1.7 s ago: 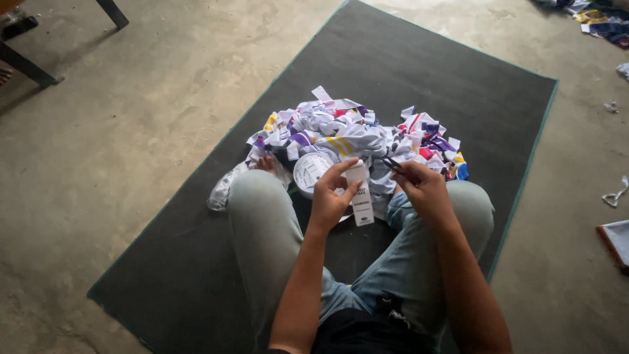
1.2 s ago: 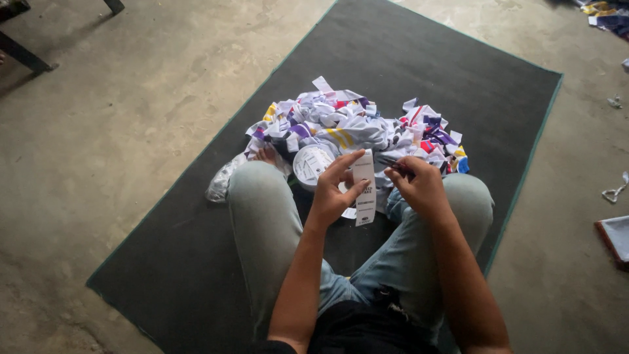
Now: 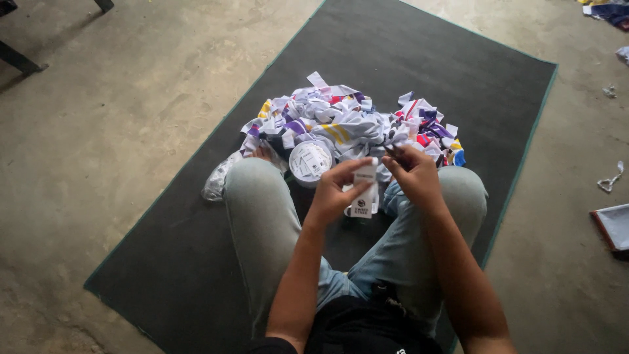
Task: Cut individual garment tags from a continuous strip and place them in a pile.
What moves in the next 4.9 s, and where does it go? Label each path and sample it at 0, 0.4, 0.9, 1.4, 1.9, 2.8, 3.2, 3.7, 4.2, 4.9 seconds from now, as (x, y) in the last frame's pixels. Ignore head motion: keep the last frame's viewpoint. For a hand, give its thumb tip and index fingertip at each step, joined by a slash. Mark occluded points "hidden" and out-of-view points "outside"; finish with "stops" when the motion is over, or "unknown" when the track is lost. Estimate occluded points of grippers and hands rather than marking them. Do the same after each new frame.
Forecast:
black thread snips: (395, 152) (384, 166) (379, 169) (379, 168) (379, 167) (377, 168) (377, 169) (377, 170) (387, 166) (379, 172)
left hand: (371, 187)/(372, 158) (367, 181)/(362, 150) (370, 182)/(367, 153) (370, 182)/(367, 151) (369, 183)/(367, 151) (369, 183)/(367, 151) (369, 185)/(368, 153) (372, 187)/(372, 156) (367, 182)/(360, 147) (371, 191)/(368, 153)
right hand: (375, 159)/(382, 158) (383, 167)/(389, 170) (379, 171)/(383, 171) (378, 170)/(385, 173) (378, 169)/(385, 173) (379, 166)/(386, 173) (377, 166)/(386, 173) (376, 166)/(384, 174) (385, 162)/(392, 170) (380, 165)/(385, 172)

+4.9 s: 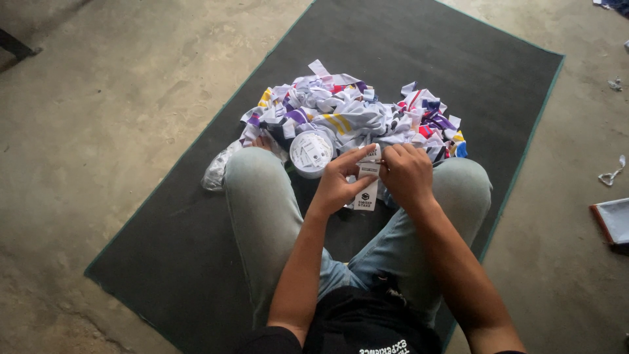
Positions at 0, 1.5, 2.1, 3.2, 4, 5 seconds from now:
black thread snips: (381, 162) (412, 143) (416, 142) (502, 60) (454, 59) (419, 55)
long white printed tag strip: (368, 179) (373, 168) (370, 168) (409, 115) (394, 108) (381, 135)
cut white garment tags: hidden (369, 196) (344, 212) (332, 219) (302, 160) hidden
left hand: (373, 181)/(370, 143) (379, 177)/(379, 153) (337, 198)/(336, 195) (327, 212)/(324, 215) (297, 157)/(293, 154) (382, 112)/(385, 107)
right hand: (382, 156)/(387, 163) (390, 154)/(378, 139) (414, 142)/(395, 130) (464, 44)/(461, 32) (421, 54)/(411, 46) (387, 73)/(385, 79)

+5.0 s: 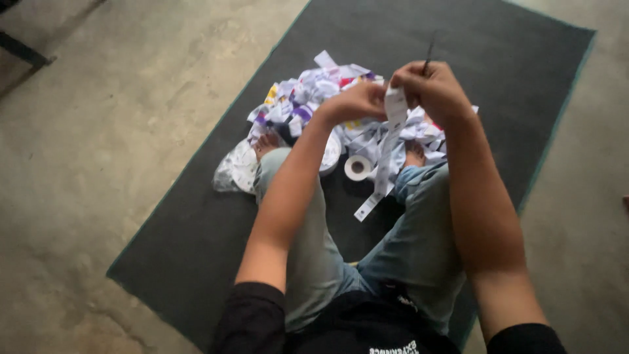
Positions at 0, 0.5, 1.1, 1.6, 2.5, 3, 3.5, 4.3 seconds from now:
black thread snips: (429, 57) (447, 54) (432, 74) (397, 85) (380, 93) (371, 97) (420, 61) (414, 65)
long white printed tag strip: (390, 143) (406, 135) (374, 132) (365, 131) (371, 114) (360, 112) (373, 123) (385, 129)
left hand: (390, 118)/(394, 112) (396, 143)/(413, 112) (370, 70)/(356, 75) (373, 70)/(356, 73) (374, 71)/(366, 74) (353, 58)/(348, 58) (384, 87)/(387, 58) (375, 94)/(388, 85)
right hand: (394, 78)/(392, 85) (406, 75)/(403, 77) (402, 64)/(413, 74) (367, 92)/(379, 80) (394, 66)/(406, 72) (361, 97)/(368, 89) (385, 77)/(382, 76) (390, 82)/(387, 91)

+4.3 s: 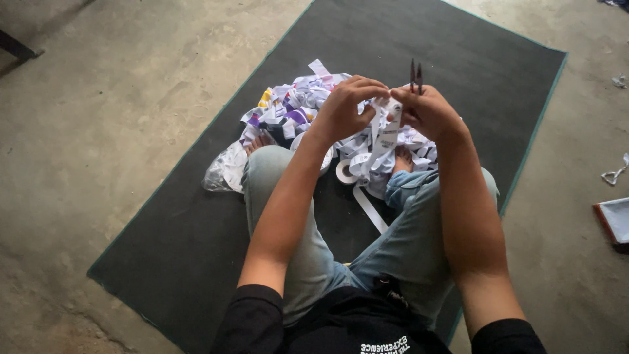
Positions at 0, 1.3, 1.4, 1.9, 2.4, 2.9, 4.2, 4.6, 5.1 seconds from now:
black thread snips: (416, 78) (406, 87) (410, 81) (404, 82) (404, 90) (402, 94) (409, 89) (397, 92) (391, 98)
long white printed tag strip: (385, 138) (367, 135) (368, 135) (372, 128) (380, 138) (377, 140) (392, 150) (387, 141) (371, 132)
left hand: (378, 103)/(390, 95) (359, 82)/(364, 89) (365, 84)/(371, 90) (362, 78)/(368, 89) (375, 130)/(389, 112) (370, 112)/(372, 109) (398, 115)/(387, 106) (393, 100)/(389, 91) (380, 89)/(379, 79)
right hand: (392, 92)/(388, 101) (375, 99)/(377, 88) (379, 97)/(380, 87) (380, 101)/(382, 104) (384, 89)/(378, 103) (383, 93)/(373, 80) (427, 90)/(426, 96) (405, 82)/(412, 91) (371, 101)/(379, 92)

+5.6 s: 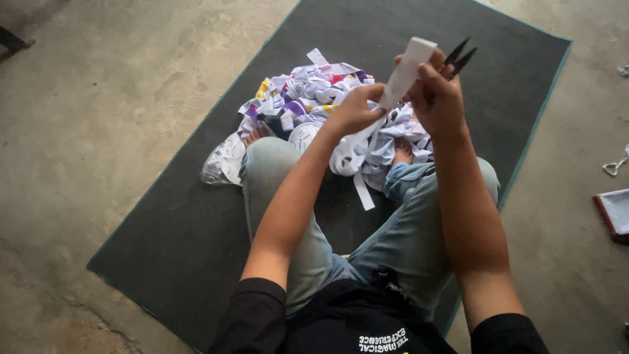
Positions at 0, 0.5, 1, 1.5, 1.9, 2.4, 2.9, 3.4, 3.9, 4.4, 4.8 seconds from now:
black thread snips: (457, 59) (427, 62) (398, 84) (433, 66) (442, 62) (422, 70) (436, 63) (431, 66) stops
long white printed tag strip: (383, 108) (374, 110) (370, 127) (382, 134) (362, 125) (376, 121) (372, 117) (372, 116) (369, 118) (379, 118) (375, 142)
left hand: (387, 109)/(396, 98) (361, 72)/(366, 58) (374, 70)/(373, 46) (392, 95)/(392, 90) (335, 125)/(342, 121) (379, 133)/(377, 122) (358, 137)/(351, 134) (366, 139)/(362, 121) (359, 129)/(349, 132) (379, 136)/(360, 127) (384, 135)/(375, 136)
right hand: (420, 71)/(414, 61) (401, 71)/(403, 75) (372, 106)/(367, 101) (403, 79)/(392, 56) (419, 74)/(396, 59) (402, 83)/(379, 71) (416, 74)/(388, 65) (412, 81)/(384, 72) (411, 85)/(383, 74) (409, 79)/(384, 72) (405, 80)/(390, 78)

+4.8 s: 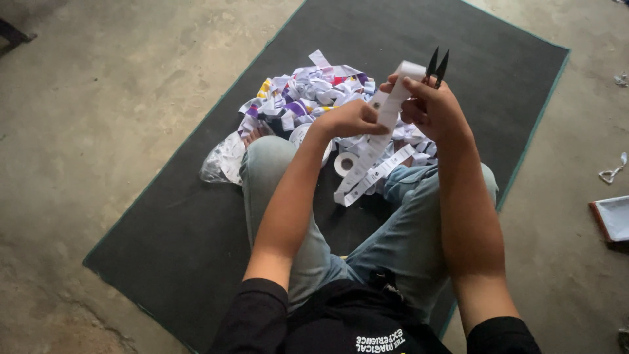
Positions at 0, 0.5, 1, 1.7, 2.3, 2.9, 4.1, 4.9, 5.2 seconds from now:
black thread snips: (436, 70) (476, 64) (506, 60) (454, 73) (452, 75) (448, 69) (408, 100) (399, 98) (399, 98)
long white printed tag strip: (376, 143) (346, 141) (387, 106) (391, 129) (386, 134) (365, 139) (358, 151) (367, 162) (367, 163)
left hand: (386, 135)/(377, 136) (342, 103)/(341, 105) (371, 128)/(363, 88) (398, 139)/(398, 134) (390, 136)/(394, 134) (395, 104)/(387, 100) (375, 94)/(383, 72) (385, 108)/(394, 80) (387, 110)/(397, 82)
right hand: (408, 81)/(394, 78) (413, 91)/(430, 101) (482, 71)/(468, 93) (441, 94)/(423, 106) (435, 96)/(420, 103) (415, 81)/(412, 79) (402, 99)/(398, 93) (396, 102)/(406, 106) (394, 102)/(403, 106)

